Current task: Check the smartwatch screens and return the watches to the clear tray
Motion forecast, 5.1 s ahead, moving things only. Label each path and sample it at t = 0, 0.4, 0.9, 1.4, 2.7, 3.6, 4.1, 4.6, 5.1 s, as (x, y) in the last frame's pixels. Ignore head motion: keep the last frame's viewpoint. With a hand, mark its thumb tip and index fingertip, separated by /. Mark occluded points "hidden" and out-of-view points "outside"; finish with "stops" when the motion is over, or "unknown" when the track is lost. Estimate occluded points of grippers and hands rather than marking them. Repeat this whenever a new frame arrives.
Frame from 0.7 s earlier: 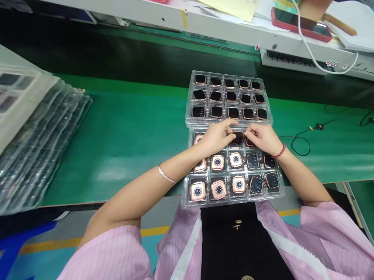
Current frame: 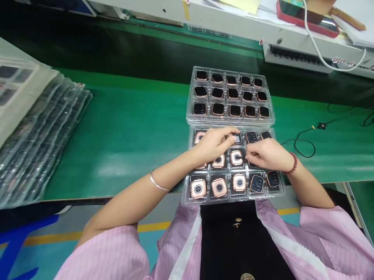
rose gold smartwatch: (237, 158) (240, 147) (237, 159) hidden (237, 161) stops
rose gold smartwatch: (240, 183) (240, 183) (240, 183) (246, 166) (237, 142) (239, 186) stops
thin black charging cable: (304, 148) (303, 148) (306, 153) (306, 159) (302, 146) (298, 145) (295, 147) (298, 145) (294, 149)
left hand: (235, 137)/(239, 133) (237, 149)/(244, 134) (237, 155)/(244, 152) (245, 175)/(254, 152) (234, 149)/(243, 134) (237, 191)/(244, 181) (219, 134)/(221, 120) (224, 142)/(230, 128) (216, 135)/(222, 132)
right hand: (247, 154)/(253, 159) (250, 140)/(253, 146) (254, 152)/(260, 158) (256, 159)/(260, 168) (242, 138)/(244, 141) (246, 136)/(246, 138) (227, 137)/(229, 142) (232, 131)/(233, 135) (228, 164)/(234, 168)

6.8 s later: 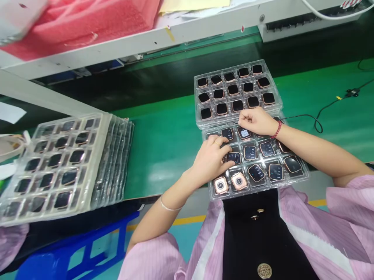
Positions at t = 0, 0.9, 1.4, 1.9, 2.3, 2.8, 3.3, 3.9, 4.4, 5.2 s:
rose gold smartwatch: (239, 180) (237, 173) (239, 178) (237, 180) stops
rose gold smartwatch: (213, 140) (213, 140) (213, 140) (214, 137) (219, 139) (215, 139) hidden hidden (202, 79) (202, 79)
rose gold smartwatch: (214, 160) (214, 160) (214, 160) (214, 160) (214, 160) (215, 156) (220, 145) (218, 160) (202, 93) (202, 93)
rose gold smartwatch: (221, 185) (221, 185) (221, 185) (221, 185) (221, 185) (221, 185) (221, 185) (221, 185) (210, 172) (219, 188)
thin black charging cable: (318, 125) (310, 138) (309, 138) (294, 127) (299, 127) (289, 132) (299, 129) (282, 141) (286, 142) (331, 143)
left hand: (232, 163)/(231, 155) (236, 183)/(239, 157) (238, 185)/(247, 177) (210, 143)/(212, 122) (214, 142)/(217, 132) (210, 146)/(216, 132) (213, 152)/(219, 136) (204, 154)/(219, 142) (200, 159)/(222, 143) (216, 190)/(226, 180)
right hand: (239, 123)/(244, 126) (241, 160)/(246, 164) (232, 144)/(236, 146) (217, 128)/(223, 132) (223, 127)/(226, 130) (217, 149)/(223, 153) (224, 133)/(229, 137) (216, 171)/(224, 175) (218, 162)/(226, 168) (268, 124)/(261, 123)

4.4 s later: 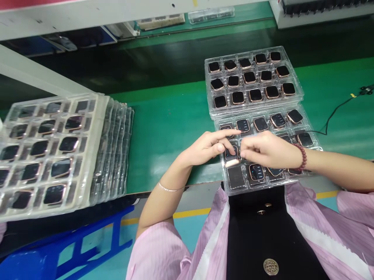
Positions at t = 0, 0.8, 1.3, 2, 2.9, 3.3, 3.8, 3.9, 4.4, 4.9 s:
clear plastic watch tray: (267, 148) (267, 148) (267, 149) (251, 73) (251, 76) stops
rose gold smartwatch: (233, 163) (240, 180) (220, 96) stops
thin black charging cable: (326, 132) (364, 136) (356, 136) (344, 100) (363, 118) (362, 121) (370, 123) (372, 127) outside (373, 128)
left hand: (227, 148)/(242, 133) (235, 183)/(245, 173) (228, 176)/(222, 154) (213, 91)/(205, 79) (253, 108)/(255, 98) (289, 117)/(292, 105) (288, 118)/(290, 118) (290, 118)/(293, 117) (311, 132)/(308, 124) (297, 137)/(310, 123)
right hand: (241, 153)/(248, 159) (293, 115)/(283, 114) (317, 151)/(305, 144) (292, 77)/(288, 78) (305, 119)/(307, 123) (304, 110)/(303, 115) (312, 128)/(311, 132) (313, 142)/(314, 148) (318, 139)/(318, 144) (315, 128)/(313, 131)

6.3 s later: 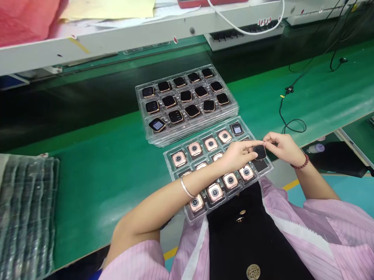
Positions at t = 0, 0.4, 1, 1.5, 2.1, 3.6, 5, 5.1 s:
rose gold smartwatch: (259, 152) (258, 160) stops
rose gold smartwatch: (234, 152) (234, 152) (234, 152) (233, 151) (234, 144) (233, 151) stops
rose gold smartwatch: (220, 160) (220, 160) (220, 160) (220, 160) (220, 160) (220, 160) (214, 143) (216, 145)
thin black charging cable: (295, 126) (274, 121) (275, 122) (281, 125) (281, 124) (273, 120) stops
left hand: (256, 155)/(264, 144) (255, 160)/(255, 154) (223, 136)/(229, 124) (229, 141)/(231, 128) (228, 146)/(236, 138) (216, 148)/(214, 135) (216, 153)/(219, 133) (218, 155)/(221, 136)
right hand: (265, 143)/(266, 146) (236, 132)/(238, 135) (231, 124)/(233, 127) (238, 144)/(244, 148) (241, 130)/(244, 134) (213, 135)/(218, 138) (219, 137)/(224, 141) (221, 134)/(225, 137)

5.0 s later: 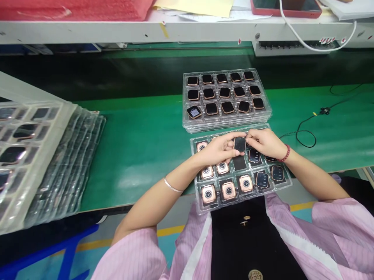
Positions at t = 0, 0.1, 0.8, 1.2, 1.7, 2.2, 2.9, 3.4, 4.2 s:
rose gold smartwatch: (240, 144) (240, 146) (239, 162) stops
rose gold smartwatch: (246, 184) (246, 184) (244, 161) (247, 144) (245, 148) (251, 188) (245, 187) stops
rose gold smartwatch: (222, 167) (222, 167) (222, 167) (222, 167) (222, 167) (222, 167) (222, 167) (222, 166) (224, 159)
thin black charging cable: (306, 138) (306, 138) (310, 149) (309, 146) (308, 142) (296, 139) (295, 135) (295, 143) (300, 143)
left hand: (242, 154)/(246, 135) (243, 157)/(248, 139) (239, 149)/(240, 142) (235, 145)/(238, 143) (244, 153)/(249, 133) (251, 193)/(253, 183) (220, 140)/(221, 122) (216, 140)/(220, 135) (225, 163)/(232, 155)
right hand: (245, 139)/(247, 144) (247, 137)/(249, 141) (255, 158)/(259, 164) (254, 140)/(260, 148) (250, 139)/(255, 146) (226, 142)/(229, 143) (226, 131)/(229, 136) (232, 165)/(238, 168) (241, 147)/(245, 151)

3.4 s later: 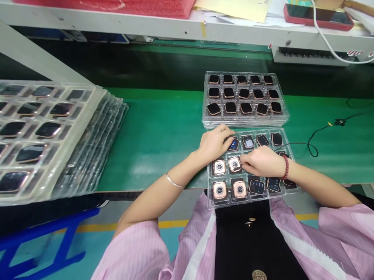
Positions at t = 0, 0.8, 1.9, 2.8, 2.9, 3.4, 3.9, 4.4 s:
rose gold smartwatch: (235, 164) (238, 157) hidden (239, 141) (237, 140) (235, 142) (240, 144) (241, 143)
rose gold smartwatch: (239, 189) (239, 189) (244, 153) (238, 188) stops
thin black charging cable: (313, 149) (320, 149) (320, 150) (319, 147) stops
left hand: (232, 138)/(235, 134) (239, 161)/(246, 154) (243, 161)/(253, 148) (241, 144)/(244, 141) (238, 139)/(244, 134) (238, 149)/(240, 134) (242, 151)/(244, 138) (239, 150)/(245, 135)
right hand: (245, 164)/(251, 168) (257, 147)/(260, 152) (251, 146)/(255, 152) (249, 135)/(256, 141) (247, 134)/(255, 142) (248, 137)/(254, 146) (248, 139)/(250, 145) (250, 138)/(250, 142)

